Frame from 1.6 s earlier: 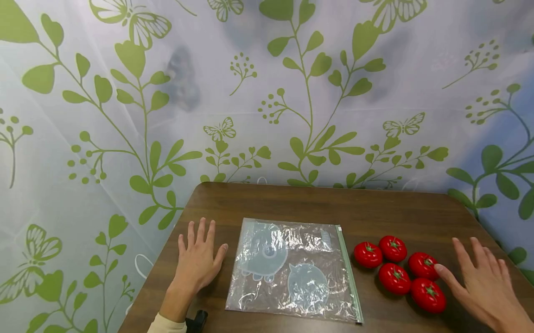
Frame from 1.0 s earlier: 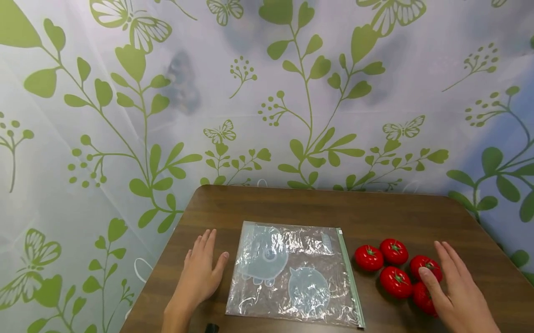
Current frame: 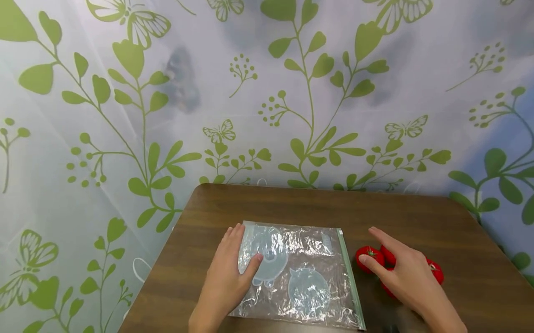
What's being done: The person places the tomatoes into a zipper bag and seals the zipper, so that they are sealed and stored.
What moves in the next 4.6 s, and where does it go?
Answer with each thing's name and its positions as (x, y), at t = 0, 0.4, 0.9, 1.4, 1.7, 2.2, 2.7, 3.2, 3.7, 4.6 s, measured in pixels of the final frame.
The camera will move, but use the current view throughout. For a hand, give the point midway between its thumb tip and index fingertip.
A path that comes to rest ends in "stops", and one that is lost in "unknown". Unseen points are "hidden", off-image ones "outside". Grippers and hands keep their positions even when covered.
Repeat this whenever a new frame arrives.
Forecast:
clear zipper bag with green seal: (293, 274) (293, 274) (293, 274) (296, 275) (295, 275) (289, 272) (279, 270) (277, 271) (274, 268) (270, 264)
left hand: (255, 241) (267, 245) (290, 262) (294, 279) (293, 283) (285, 278) (272, 273) (269, 273) (270, 272) (293, 266)
right hand: (369, 245) (349, 242) (340, 245) (340, 246) (340, 247) (343, 248) (341, 254) (333, 259) (326, 255) (325, 254)

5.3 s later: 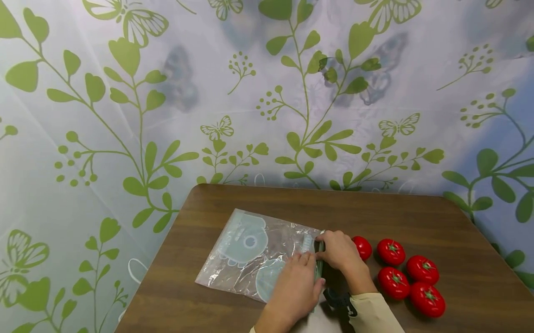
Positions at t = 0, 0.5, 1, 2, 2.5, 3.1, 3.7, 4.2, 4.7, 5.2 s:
red tomato: (360, 249) (360, 249) (360, 249) (360, 249) (349, 246) (336, 253) stops
left hand: (322, 268) (316, 274) (315, 283) (310, 279) (305, 272) stops
right hand: (319, 250) (320, 250) (320, 250) (318, 251) (318, 251) (338, 252) (377, 260) (406, 270) (432, 283) (448, 293)

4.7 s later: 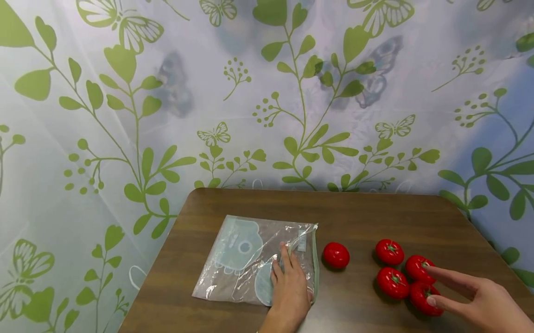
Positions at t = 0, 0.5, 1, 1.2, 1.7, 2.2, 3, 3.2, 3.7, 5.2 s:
red tomato: (426, 299) (426, 299) (426, 299) (426, 299) (427, 299) (428, 301) (434, 298) (429, 294) (406, 282) (333, 264)
right hand: (432, 284) (449, 294) (443, 302) (441, 302) (439, 301) (440, 302) (446, 299) (442, 292) (420, 281) (343, 262)

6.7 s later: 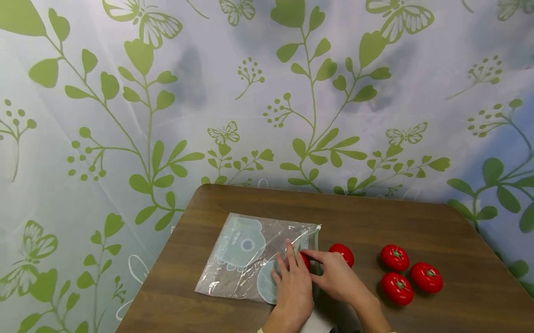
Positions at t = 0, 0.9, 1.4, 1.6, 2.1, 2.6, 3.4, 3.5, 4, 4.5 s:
red tomato: (301, 263) (286, 261) (277, 260) stops
right hand: (307, 264) (296, 260) (296, 264) (307, 265) (348, 259) (385, 261) (434, 267) (439, 267) (452, 274) (449, 274)

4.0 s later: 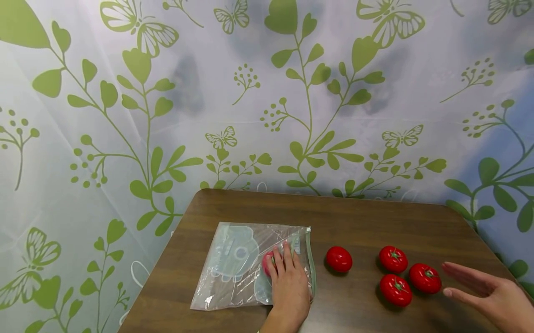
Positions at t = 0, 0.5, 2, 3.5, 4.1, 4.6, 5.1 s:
red tomato: (425, 278) (425, 278) (431, 275) (360, 267) (341, 266) (325, 268) (308, 271)
right hand: (450, 274) (447, 275) (443, 276) (370, 268) (350, 266) (333, 267) (316, 270)

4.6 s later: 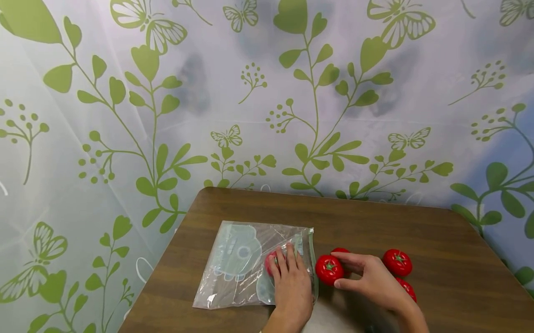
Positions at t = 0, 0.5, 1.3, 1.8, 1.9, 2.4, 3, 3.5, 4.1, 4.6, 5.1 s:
red tomato: (330, 269) (313, 272) (301, 271) hidden hidden hidden (274, 274) stops
left hand: (310, 276) (310, 276) (305, 272) (303, 269) (303, 268) (303, 268) (301, 269) (302, 270) (302, 273) stops
right hand: (337, 268) (320, 272) (303, 273) (304, 272) (305, 272) (299, 272) (296, 274) (322, 276) (366, 280) (397, 282) (420, 289)

